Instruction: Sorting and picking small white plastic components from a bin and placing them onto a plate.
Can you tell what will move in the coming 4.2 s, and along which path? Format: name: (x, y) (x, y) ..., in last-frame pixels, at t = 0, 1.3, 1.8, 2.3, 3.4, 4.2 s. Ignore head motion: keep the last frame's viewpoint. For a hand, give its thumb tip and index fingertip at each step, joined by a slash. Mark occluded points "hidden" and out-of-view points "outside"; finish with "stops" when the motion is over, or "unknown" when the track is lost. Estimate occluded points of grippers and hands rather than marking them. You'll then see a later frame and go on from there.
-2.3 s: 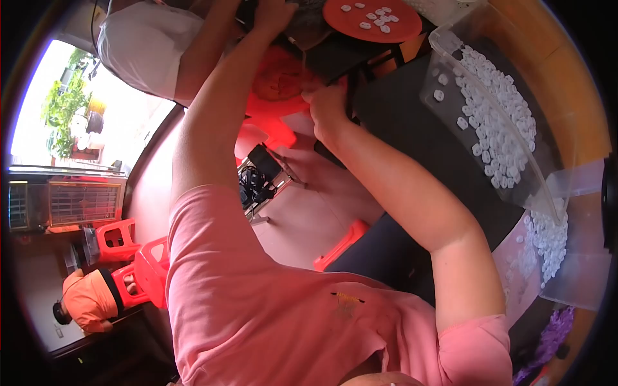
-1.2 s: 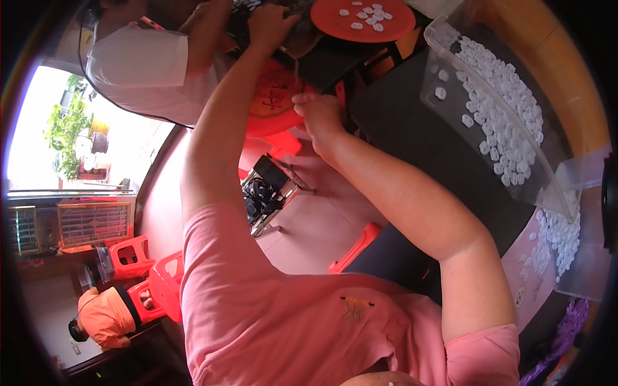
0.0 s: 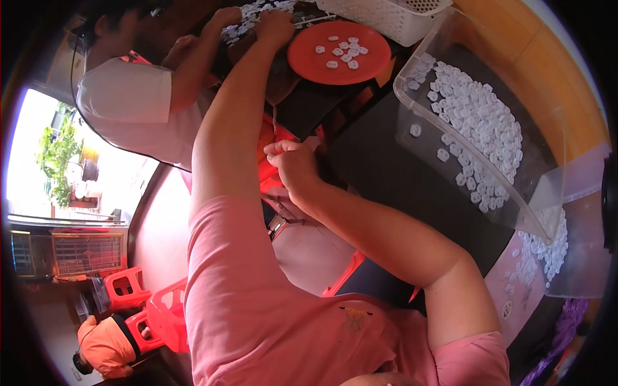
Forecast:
red plate with orange printed center: (267, 154) (281, 142) (265, 147) (273, 142) (212, 176) (233, 163)
bunch of small metal clips: hidden hidden hidden hidden (207, 29) (228, 150)
left hand: (284, 25)/(287, 21) (316, 19)/(312, 14) (307, 21)/(296, 17) (306, 19)/(294, 17) outside/(264, 4) (220, 130)/(225, 131)
right hand: (266, 158)/(262, 153) (270, 164)/(262, 162) (264, 164)/(256, 166) (263, 164)/(258, 167) (266, 159)/(262, 163) (263, 157)/(254, 152)

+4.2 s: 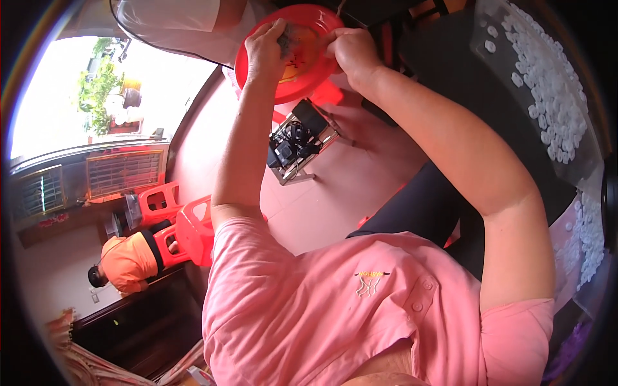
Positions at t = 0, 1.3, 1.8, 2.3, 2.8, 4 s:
red plate with orange printed center: (293, 53) (290, 51) (298, 57) (307, 60) (298, 60) (318, 57)
bunch of small metal clips: (288, 41) (300, 49) (296, 60) (296, 57) (295, 54) (316, 51)
left hand: (280, 21)/(286, 23) (293, 18)/(291, 12) outside outside outside outside
right hand: (326, 50)/(316, 45) (326, 42)/(311, 41) (316, 58)/(304, 52) (312, 61)/(303, 55) (306, 62)/(296, 56) (327, 60)/(319, 55)

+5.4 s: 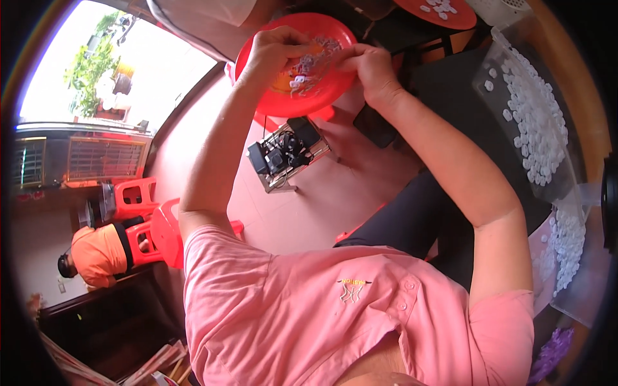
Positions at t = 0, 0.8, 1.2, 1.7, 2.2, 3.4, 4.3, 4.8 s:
red plate with orange printed center: (297, 66) (349, 106) (392, 189) (442, 268) (516, 325) (529, 343) (542, 321) (550, 319)
bunch of small metal clips: (309, 66) (374, 84) (412, 145) (458, 207) (527, 291) (520, 349) (522, 323) (529, 317)
left hand: (308, 47)/(310, 42) (334, 125)/(341, 117) (374, 203)/(382, 194) (416, 276)/(419, 271) (513, 327)/(519, 332) (514, 302)/(516, 307) (511, 298)/(517, 304) (504, 297)/(512, 307)
right hand: (344, 65)/(335, 56) (420, 125)/(413, 111) (450, 220)/(448, 208) (477, 293)/(481, 286) (517, 349)/(527, 339) (512, 381)/(518, 378) (537, 363)/(545, 356) (547, 357)/(553, 353)

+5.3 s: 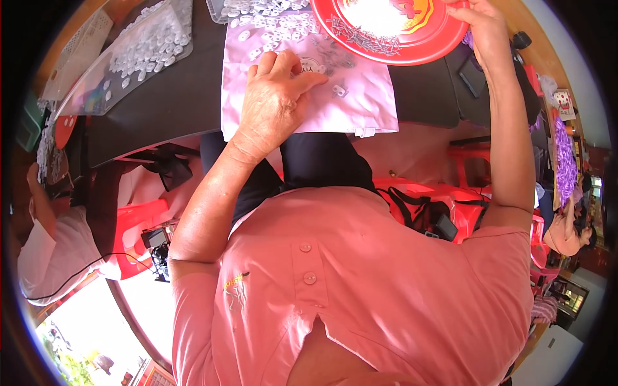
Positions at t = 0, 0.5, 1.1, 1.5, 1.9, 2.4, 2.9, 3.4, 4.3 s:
red plate with orange printed center: (388, 12) (395, 8) (349, 9) (340, 12) (334, 14) (370, 0) outside (369, 1) (360, 9)
bunch of small metal clips: (363, 40) (359, 35) (321, 43) (315, 51) (311, 55) (334, 51) stops
left hand: (304, 92)/(322, 81) (304, 90)/(320, 81) (294, 89)/(297, 84) (285, 89)/(284, 83) (292, 92)/(299, 84) stops
right hand: (452, 11)/(447, 3) (455, 8)/outside outside outside outside outside outside outside (436, 4)/outside

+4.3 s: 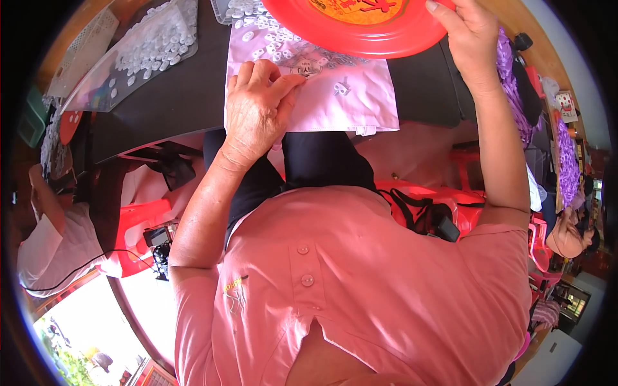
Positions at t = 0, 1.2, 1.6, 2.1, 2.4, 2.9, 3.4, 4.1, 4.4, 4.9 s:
red plate with orange printed center: (357, 10) (508, 47) (427, 23) (426, 29) stops
pink cloth bag: (313, 80) (313, 80) (313, 80) (313, 80) (313, 80) (313, 80) (313, 80) (303, 73) (306, 73) (300, 66)
left hand: (293, 91)/(300, 80) (285, 89)/(289, 78) (245, 87)/(239, 84) (200, 164)/(192, 153) (235, 183)/(217, 168) (241, 180)/(224, 165) (216, 177)/(212, 172) (228, 44)/(244, 32) (232, 45)/(246, 26) (229, 37)/(242, 21)
right hand: (433, 4)/outside (530, 74)/(536, 69) (455, 48)/(462, 43) (437, 70)/(439, 60) (432, 71)/(434, 63) (422, 68)/(425, 64) (418, 70)/(417, 63) (382, 32)/(364, 25) (380, 34)/(360, 25) (375, 31)/(361, 22)

